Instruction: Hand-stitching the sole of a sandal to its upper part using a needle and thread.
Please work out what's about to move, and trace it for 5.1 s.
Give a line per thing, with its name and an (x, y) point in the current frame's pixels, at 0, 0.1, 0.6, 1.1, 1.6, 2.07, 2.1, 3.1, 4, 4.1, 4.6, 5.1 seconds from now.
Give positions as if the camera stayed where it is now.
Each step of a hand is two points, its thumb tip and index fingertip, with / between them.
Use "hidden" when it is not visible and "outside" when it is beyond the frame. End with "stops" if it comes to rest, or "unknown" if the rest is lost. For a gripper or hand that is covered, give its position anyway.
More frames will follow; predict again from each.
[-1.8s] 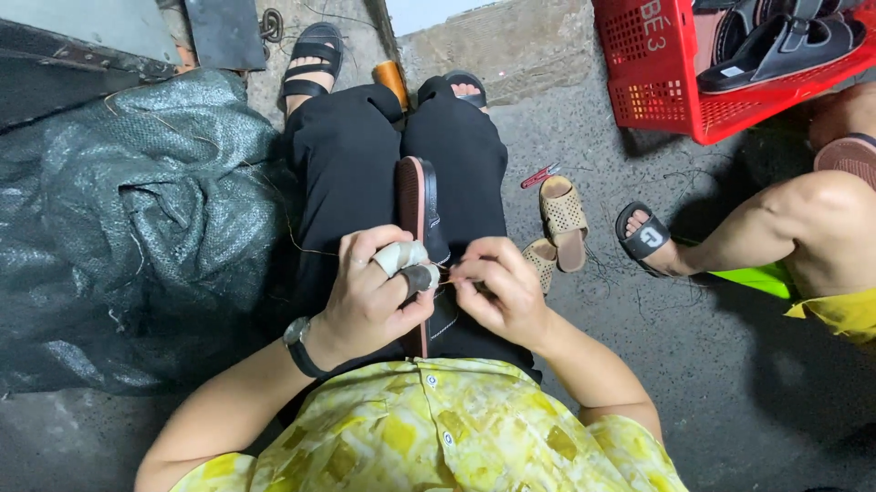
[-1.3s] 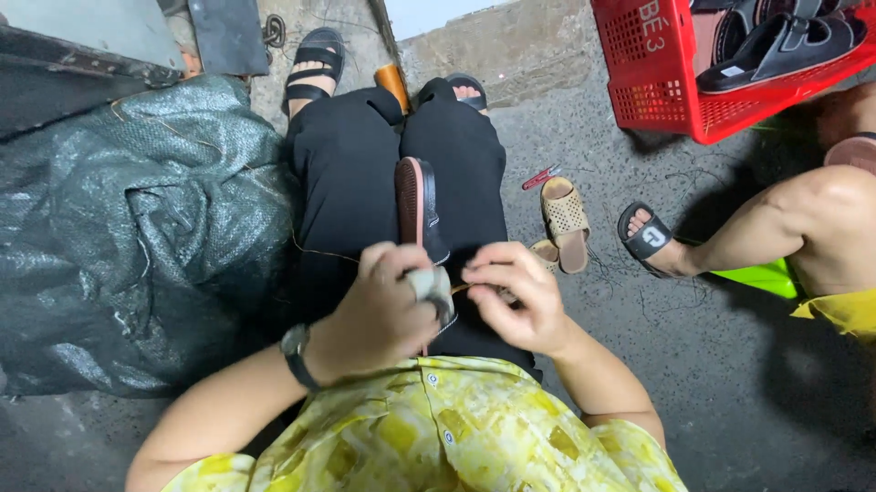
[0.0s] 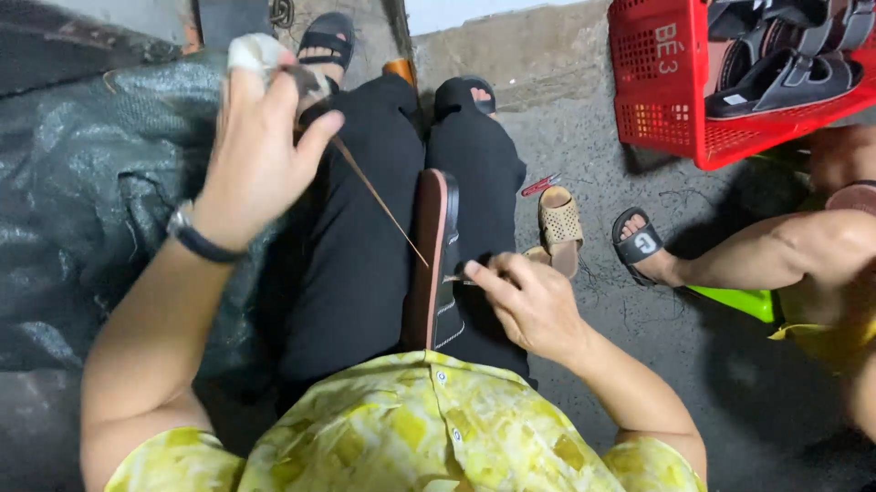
black sandal with reddish-brown sole: (437, 264) (437, 264) (432, 268) (423, 280) (433, 255) (435, 271) (435, 271) (430, 263) (428, 264) (435, 266) (436, 246) (434, 235)
stitching awl needle: (468, 279) (467, 280) (461, 269) (467, 281) (483, 302) (648, 222) (599, 228) (462, 263) (463, 268) (468, 269) (472, 264) (516, 286)
tan stitching thread: (382, 202) (405, 253) (343, 219) (296, 278) (468, 278) (477, 275) (477, 276) (479, 222) (296, 274) (301, 271) (451, 266) (474, 246)
left hand: (364, 129)/(350, 113) (385, 211)/(373, 148) (450, 284)/(445, 227) (426, 288)/(420, 288) (438, 293)/(426, 312) (438, 312)/(378, 293) (437, 309)/(381, 291) (432, 279)/(422, 226) (420, 266)/(420, 253) (437, 275)/(420, 263) (440, 285)/(423, 302) (448, 271)/(439, 254)
right hand: (492, 292)/(469, 262) (497, 280)/(466, 265) (471, 272)/(455, 260) (467, 287)/(465, 265) (505, 307)/(478, 290) (666, 254)/(659, 188) (615, 266)/(607, 206) (486, 271)/(454, 252) (460, 281)/(459, 260) (476, 280)/(464, 259) (496, 275)/(476, 266) (540, 299)/(529, 298)

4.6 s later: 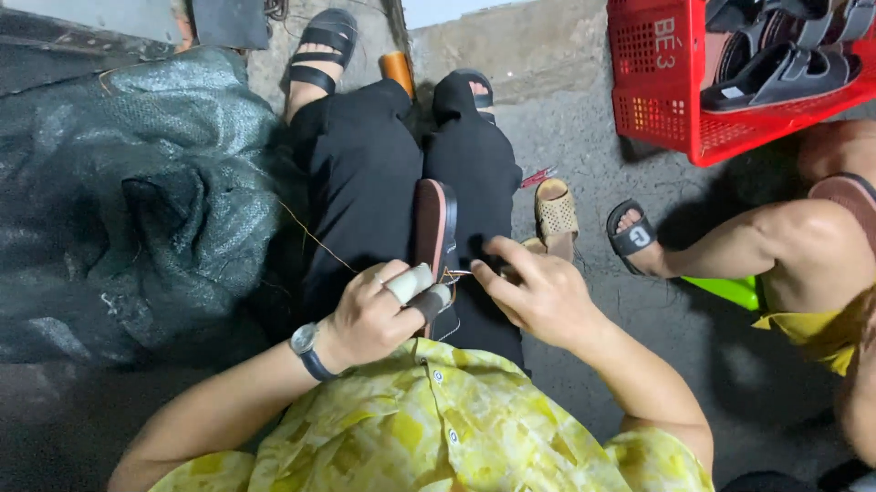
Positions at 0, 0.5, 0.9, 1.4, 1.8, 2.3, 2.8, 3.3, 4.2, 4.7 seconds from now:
stitching awl needle: (471, 275) (512, 293) (533, 234) (480, 277) (473, 274) (479, 276) (470, 270) (463, 258) (470, 262) (472, 263)
tan stitching thread: (450, 276) (473, 256) (475, 261) (465, 268) (453, 283) (449, 277) (423, 200) (414, 249) (307, 256) (453, 264)
left hand: (440, 295)/(424, 310) (448, 282)/(439, 266) (445, 266)/(430, 264) (427, 289)/(419, 311) (431, 297)/(416, 310) (420, 292)/(401, 282) (394, 73)/(401, 132) (434, 269)/(427, 217) (436, 261)/(421, 257) (437, 291)/(422, 303)
right hand: (493, 285)/(475, 276) (535, 307)/(524, 306) (543, 222)/(541, 217) (502, 286)/(485, 271) (492, 284)/(488, 282) (480, 301)/(474, 248) (469, 276)/(461, 270) (490, 271)/(457, 249) (486, 273)/(467, 252) (494, 279)/(472, 265)

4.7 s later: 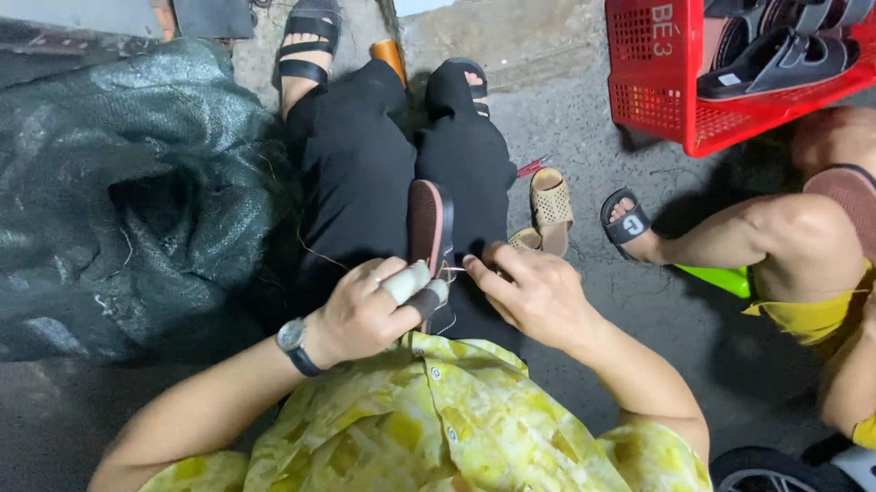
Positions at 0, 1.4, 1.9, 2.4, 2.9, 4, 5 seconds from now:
black sandal with reddish-brown sole: (431, 250) (427, 252) (428, 236) (433, 229) (435, 247) (455, 264) (424, 260)
stitching awl needle: (465, 269) (457, 245) (460, 253) (520, 253) (626, 228) (507, 296) (459, 245)
tan stitching thread: (446, 271) (342, 199) (308, 231) (492, 253) (481, 251) (474, 272) (413, 244)
left hand: (431, 300)/(416, 311) (435, 263)/(425, 213) (428, 295)/(419, 279) (464, 262)/(435, 268) (430, 287)/(424, 287) (465, 216)/(477, 253) (442, 265)/(431, 211)
right hand: (487, 285)/(465, 271) (485, 253)/(459, 234) (460, 257)/(459, 238) (553, 264)/(513, 246) (629, 243)/(618, 235) (488, 287)/(476, 280) (475, 251)/(455, 230)

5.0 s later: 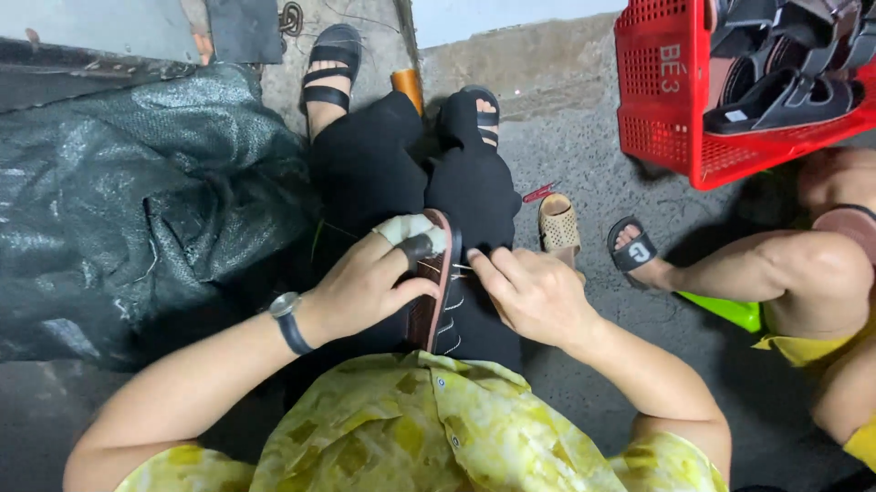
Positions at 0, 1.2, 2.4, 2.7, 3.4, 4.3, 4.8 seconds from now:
black sandal with reddish-brown sole: (435, 280) (443, 263) (445, 281) (451, 266) (445, 276) (428, 282) (428, 283)
stitching awl needle: (469, 268) (490, 276) (502, 295) (489, 268) (473, 246) (472, 251) (469, 258)
tan stitching thread: (426, 265) (470, 274) (472, 283) (457, 216) (434, 249) (336, 207) (439, 250)
left hand: (453, 286)/(444, 235) (452, 293)/(432, 308) (436, 280)/(433, 303) (449, 111)/(453, 180) (446, 278)/(443, 223) (457, 262)/(444, 224) (431, 259)/(431, 238)
right hand: (484, 274)/(466, 253) (506, 285)/(489, 266) (485, 297)/(480, 266) (500, 276)/(485, 273) (497, 260)/(467, 242) (476, 253)/(467, 234) (469, 272)/(467, 246)

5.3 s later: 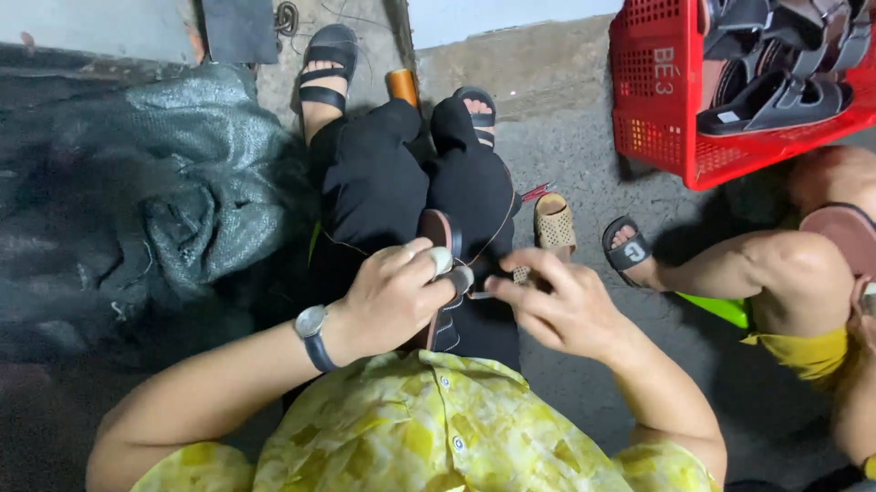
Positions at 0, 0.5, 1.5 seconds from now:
stitching awl needle: (487, 294) (495, 262) (632, 244)
left hand: (450, 279)/(437, 291) (444, 286)/(439, 278) (454, 308)/(410, 277)
right hand: (516, 294)/(487, 283) (529, 272)/(518, 257) (610, 262)/(600, 242)

